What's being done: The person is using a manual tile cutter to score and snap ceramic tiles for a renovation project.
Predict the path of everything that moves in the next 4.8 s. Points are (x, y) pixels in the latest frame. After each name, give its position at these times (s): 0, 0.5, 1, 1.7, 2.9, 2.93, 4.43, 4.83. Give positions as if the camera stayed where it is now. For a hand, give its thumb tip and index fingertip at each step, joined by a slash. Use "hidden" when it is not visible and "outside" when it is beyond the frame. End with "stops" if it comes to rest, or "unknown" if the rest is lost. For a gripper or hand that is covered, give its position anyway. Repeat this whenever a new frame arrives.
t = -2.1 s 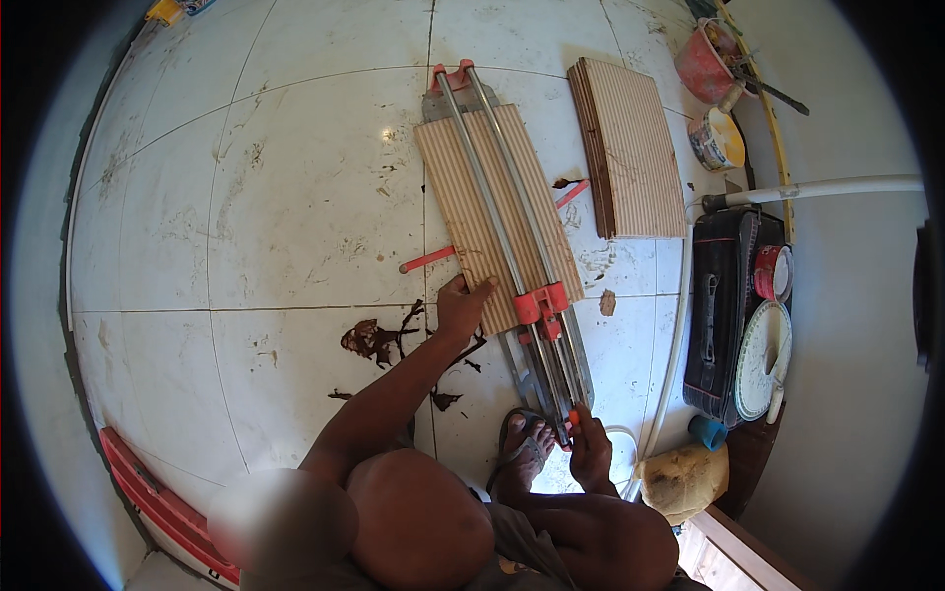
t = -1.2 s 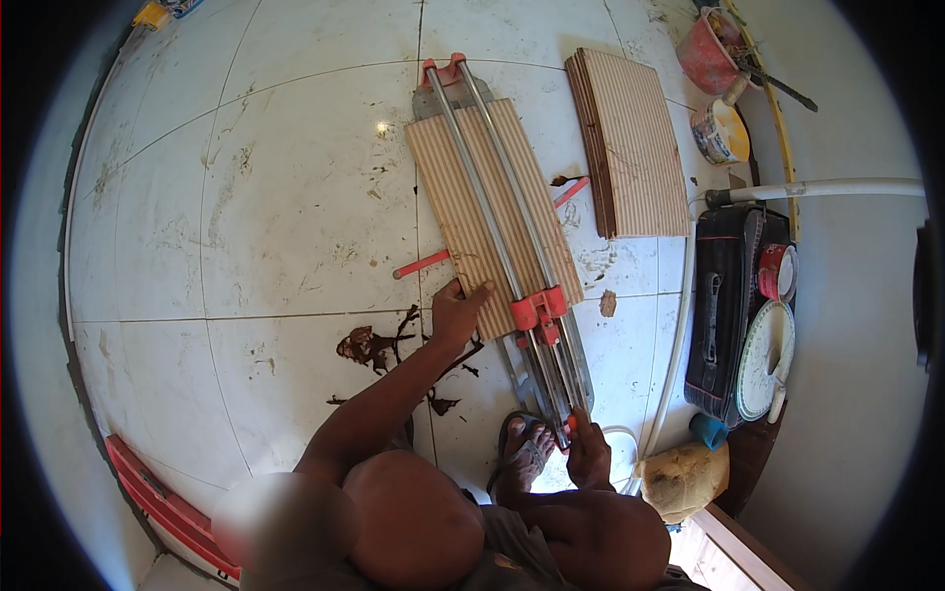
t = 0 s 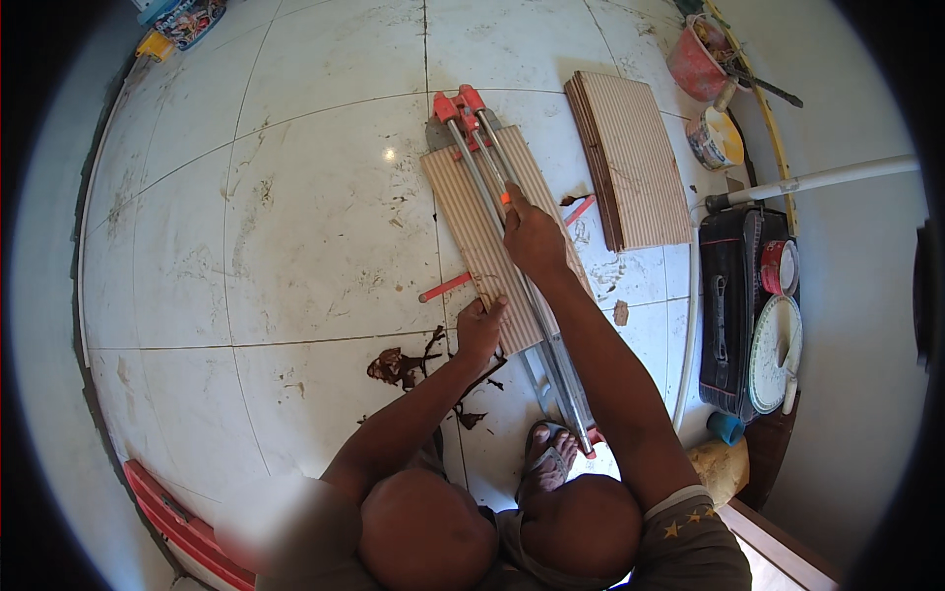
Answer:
tile cutter sliding handle: (506, 198) (510, 182) (511, 186) (513, 185) (512, 184) (512, 182) (603, 444) (603, 444)
ribbed beige ceramic tile: (499, 239) (498, 241) (499, 241) (502, 241) (499, 241) (498, 240) (470, 240) (464, 245)
narrow ribbed beige tile piece: hidden hidden hidden hidden hidden hidden (530, 212) (571, 213)
left hand: (504, 299)/(502, 309) (502, 296)/(503, 304) (503, 297)/(503, 303) (503, 294)/(504, 304) (503, 295)/(505, 300) (503, 295)/(505, 300) (485, 297)/(480, 304) (480, 299)/(477, 305)
right hand: (510, 207)/(513, 185) (500, 191)/(523, 179) (507, 219)/(510, 212) (510, 219)/(514, 210) (505, 213)/(515, 217) (504, 210)/(515, 215) (552, 261)/(566, 265) (607, 257)/(614, 262)

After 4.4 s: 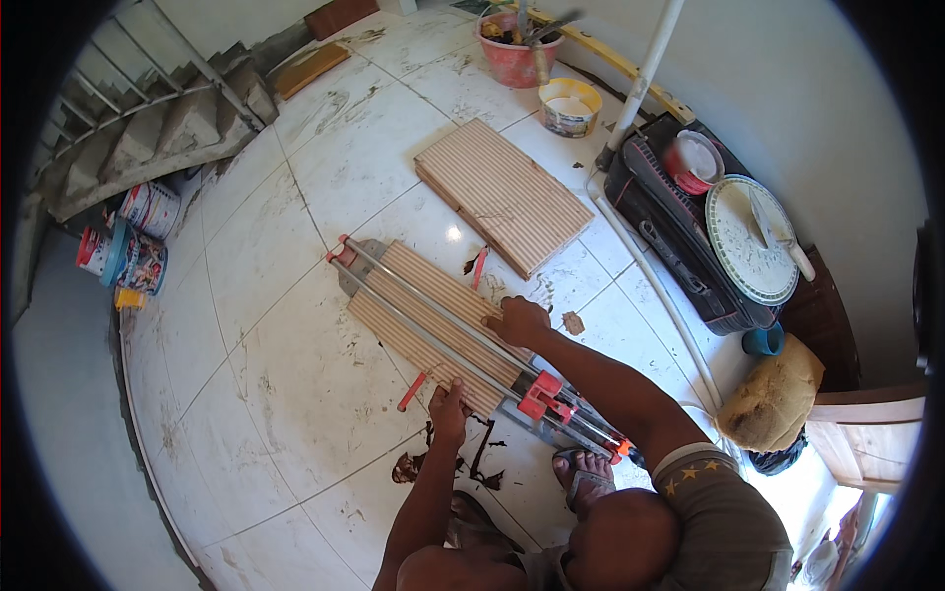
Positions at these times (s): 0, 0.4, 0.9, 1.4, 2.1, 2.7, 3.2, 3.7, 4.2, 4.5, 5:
ribbed beige ceramic tile: (418, 344) (418, 350) (419, 351) (419, 349) (420, 347) (420, 346) (392, 378) (453, 270) (477, 198) (475, 197) (483, 204)
narrow ribbed beige tile piece: (447, 295) (468, 278) (520, 170) (513, 166) (511, 169) (512, 169) (524, 176) stops
left hand: (455, 380)/(457, 387) (454, 384)/(457, 389) (456, 389)/(458, 392) (456, 391)/(458, 396) (456, 391)/(459, 394) (451, 390)/(455, 389) (436, 425)/(437, 421) (467, 377)/(460, 357) (430, 458)/(429, 452) (439, 452)/(437, 446) (412, 447)/(411, 437)
right hand: (489, 321)/(509, 313) (522, 289)/(538, 286) (558, 183)/(571, 193) (537, 204)/(565, 182) (534, 218)/(562, 181) (533, 218)/(564, 180) (464, 462)/(456, 403) (506, 362)/(516, 305) (509, 269)/(520, 223) (505, 262)/(518, 226) (662, 317)/(673, 293)

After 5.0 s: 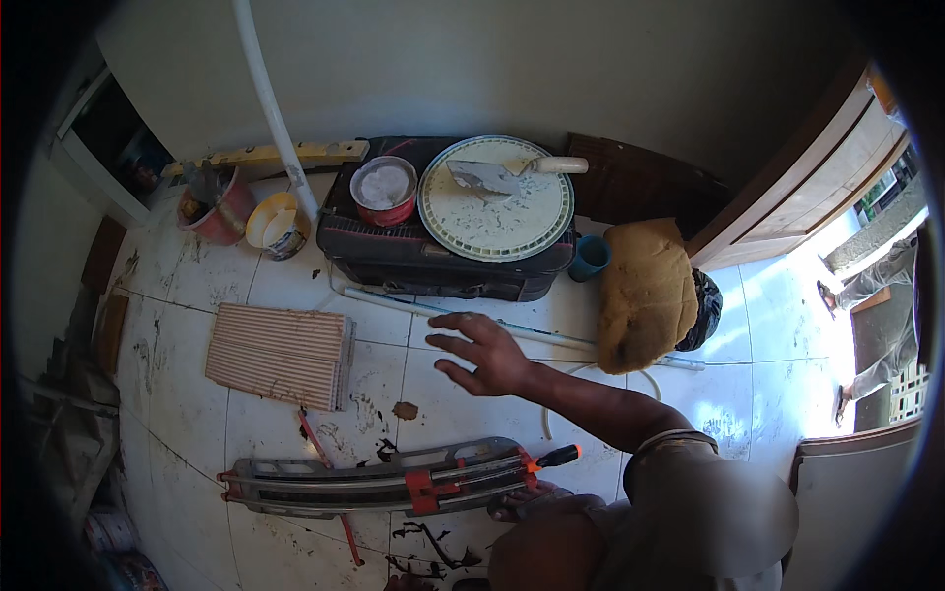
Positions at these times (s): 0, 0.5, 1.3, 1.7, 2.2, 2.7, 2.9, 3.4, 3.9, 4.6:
ribbed beige ceramic tile: (644, 185) (642, 183) (639, 179) (637, 156) (359, 544) (321, 570) (331, 567) outside outside (341, 561)
left hand: (397, 579)/(393, 571) outside/(337, 589) outside (395, 587)/(391, 581) (301, 557)/(340, 520) outside/(335, 579) outside/(345, 577) outside outside (350, 578)/(364, 567)
right hand: (450, 361)/(439, 335) (655, 205)/(661, 175) (698, 173)/(699, 169) (742, 123)/(738, 117) (328, 525)/(287, 535) (344, 523)/(313, 516) (372, 517)/(347, 507) outside outside/(354, 561) (377, 548)/(359, 528)

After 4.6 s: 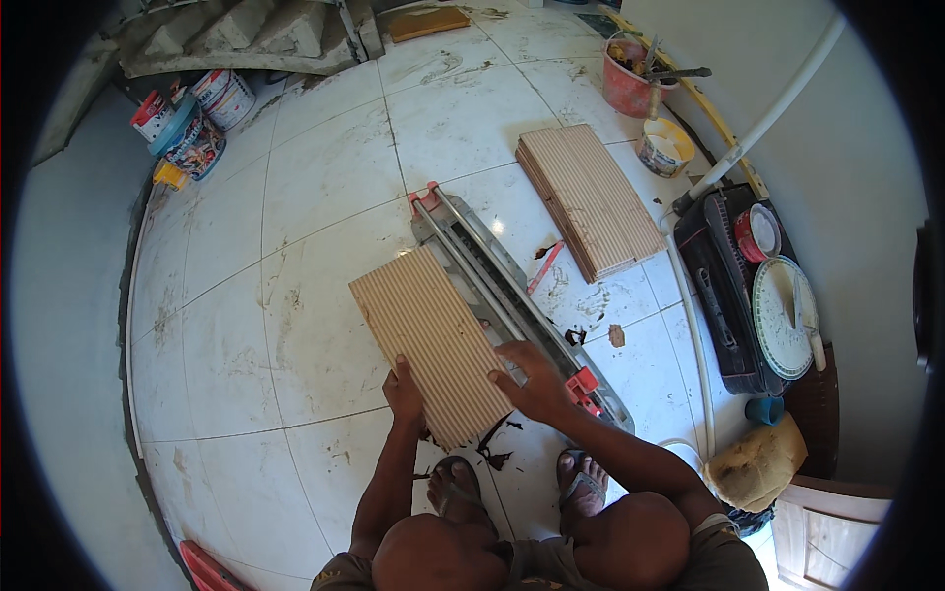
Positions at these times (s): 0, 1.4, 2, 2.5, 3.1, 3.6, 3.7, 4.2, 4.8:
ribbed beige ceramic tile: (431, 344) (492, 303) stops
left hand: (399, 357)/(411, 364) (480, 328)/(456, 322) (479, 329)/(470, 328) (478, 328)/(469, 330) (499, 336)/(469, 328) (498, 337)/(471, 331) (498, 337)/(471, 330) (498, 337)/(467, 328) (521, 375)/(505, 368)
right hand: (497, 377)/(503, 349) (557, 319)/(570, 328) (556, 319)/(562, 306) (556, 318)/(563, 310) (553, 315)/(562, 312) (553, 316)/(561, 318) stops

